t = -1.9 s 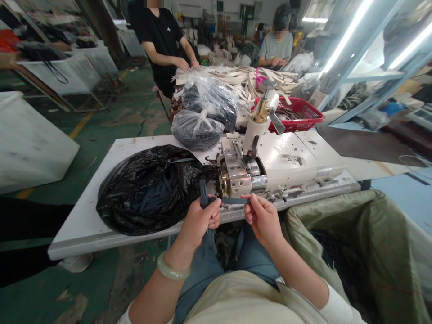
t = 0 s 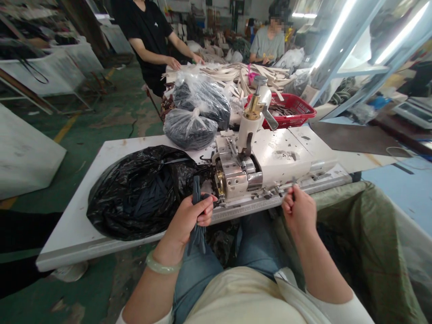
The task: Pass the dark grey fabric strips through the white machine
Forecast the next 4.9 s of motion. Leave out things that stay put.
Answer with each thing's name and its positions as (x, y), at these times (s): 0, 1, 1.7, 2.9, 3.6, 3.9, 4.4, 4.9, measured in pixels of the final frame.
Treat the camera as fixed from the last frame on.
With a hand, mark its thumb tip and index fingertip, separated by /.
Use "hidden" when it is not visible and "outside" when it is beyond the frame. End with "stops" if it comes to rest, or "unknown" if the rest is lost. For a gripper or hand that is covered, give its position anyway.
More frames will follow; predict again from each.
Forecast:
bunch of dark grey fabric strips: (198, 214) (206, 222) (197, 217) (222, 228) (204, 233) (210, 225) (203, 238) (208, 229)
dark grey fabric strip: hidden (232, 202) (246, 174) hidden hidden hidden hidden hidden
dark grey fabric strip: hidden hidden hidden hidden (228, 205) (232, 197) (245, 173) hidden
left hand: (214, 199)/(215, 201) (222, 201)/(216, 212) (213, 196)/(213, 202) (222, 198)/(239, 223) (227, 219)/(224, 223) (226, 218)/(226, 226) (219, 209)/(224, 217) (206, 191)/(231, 214)
right hand: (297, 184)/(291, 193) (253, 198)/(248, 210) (247, 180)/(245, 189) (227, 203)/(222, 207) (238, 189)/(233, 192) (233, 201)/(226, 204) (250, 176)/(250, 184) unknown

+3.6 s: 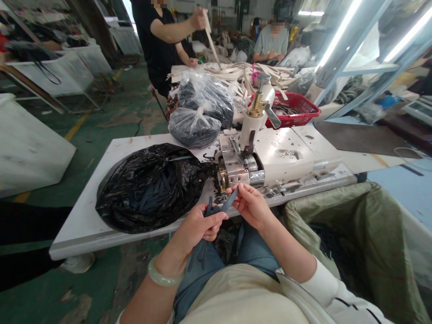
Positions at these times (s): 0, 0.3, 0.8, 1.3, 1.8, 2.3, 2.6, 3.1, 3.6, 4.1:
bunch of dark grey fabric strips: (206, 227) (212, 220) (205, 232) (210, 224) (218, 223) (206, 234) (221, 216) (211, 226) (212, 226) (218, 222)
dark grey fabric strip: (229, 201) (234, 193) (247, 170) hidden hidden hidden hidden hidden hidden hidden
dark grey fabric strip: hidden hidden hidden hidden hidden (236, 202) (240, 197) (246, 168) hidden hidden
left hand: (228, 214)/(225, 218) (228, 213)/(227, 221) (221, 204)/(226, 212) (208, 187)/(233, 210) (225, 201)/(236, 225) (226, 209)/(228, 219) (238, 212)/(233, 218) (229, 209)/(225, 218) (211, 187)/(232, 214) (221, 194)/(229, 220)
right hand: (239, 186)/(235, 189) (234, 197)/(227, 200) (252, 173)/(252, 181) unknown

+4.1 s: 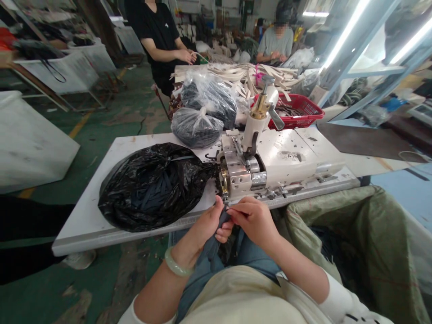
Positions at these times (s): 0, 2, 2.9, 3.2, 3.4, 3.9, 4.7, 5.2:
bunch of dark grey fabric strips: (219, 223) (206, 214) (187, 212) (186, 213) (184, 212) (173, 241) (192, 228) (192, 231)
dark grey fabric strip: hidden hidden hidden (197, 212) (192, 212) (195, 208) (238, 197) (249, 172)
left hand: (222, 195)/(230, 221) (198, 181)/(218, 201) (191, 199)/(198, 201) (176, 193)/(188, 198) (175, 191)/(187, 197) (193, 206)/(195, 216) (210, 210)/(209, 220) (203, 200)/(206, 215)
right hand: (230, 211)/(227, 214) (323, 206)/(320, 214) (196, 224)/(200, 231) (201, 218)/(203, 212) (201, 216)/(196, 206) (209, 210)/(208, 213) (239, 190)/(239, 195) (252, 172)/(252, 181)

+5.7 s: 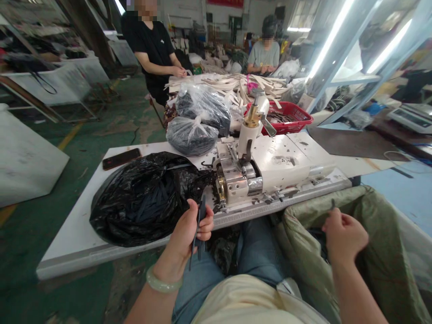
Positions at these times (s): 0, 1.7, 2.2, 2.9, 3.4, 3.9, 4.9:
bunch of dark grey fabric strips: (198, 229) (204, 239) (210, 227) (192, 232) (200, 227) (212, 227) (203, 229)
dark grey fabric strip: hidden hidden hidden (216, 224) (233, 215) (233, 214) (247, 183)
left hand: (194, 198)/(210, 216) (222, 215)/(222, 226) (209, 198)/(226, 215) (211, 215)/(205, 223) (227, 229)/(221, 231) (234, 232)/(234, 238) (225, 226)/(223, 232)
right hand: (336, 215)/(336, 224) (247, 174)/(250, 184) (333, 221)/(340, 223) (231, 218)/(234, 230) (236, 221)/(228, 217) (235, 208)/(234, 214) (244, 178)/(245, 184)

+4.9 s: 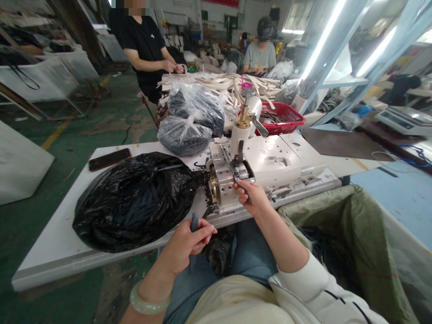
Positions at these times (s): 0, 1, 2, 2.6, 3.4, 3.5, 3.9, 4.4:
bunch of dark grey fabric strips: (194, 232) (207, 221) (200, 227) (199, 222) hidden hidden hidden hidden
dark grey fabric strip: hidden hidden (226, 221) (242, 187) hidden hidden hidden hidden
left hand: (216, 229)/(214, 235) (208, 205)/(216, 205) (222, 234)/(217, 237) (217, 225)/(217, 232) (196, 197)/(224, 203) (197, 197)/(225, 201) (202, 210)/(205, 209) (203, 222)/(207, 214)
right hand: (236, 179)/(238, 186) (206, 236)/(213, 251) (230, 223)/(220, 213) (237, 180)/(237, 189) (304, 219)/(305, 222) (263, 224)/(260, 230) (216, 232)/(219, 240) (241, 224)/(235, 214)

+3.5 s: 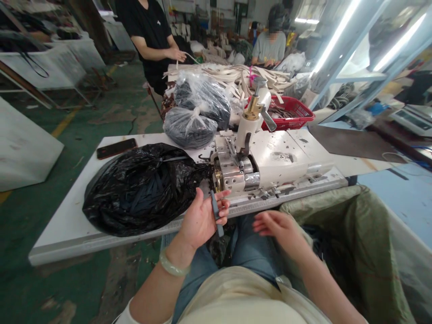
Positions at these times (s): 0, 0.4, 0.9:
left hand: (201, 187)/(229, 193) (206, 201)/(209, 200) (207, 212)/(211, 204)
right hand: (266, 218)/(262, 224) (219, 223)/(222, 231) (244, 217)/(238, 206)

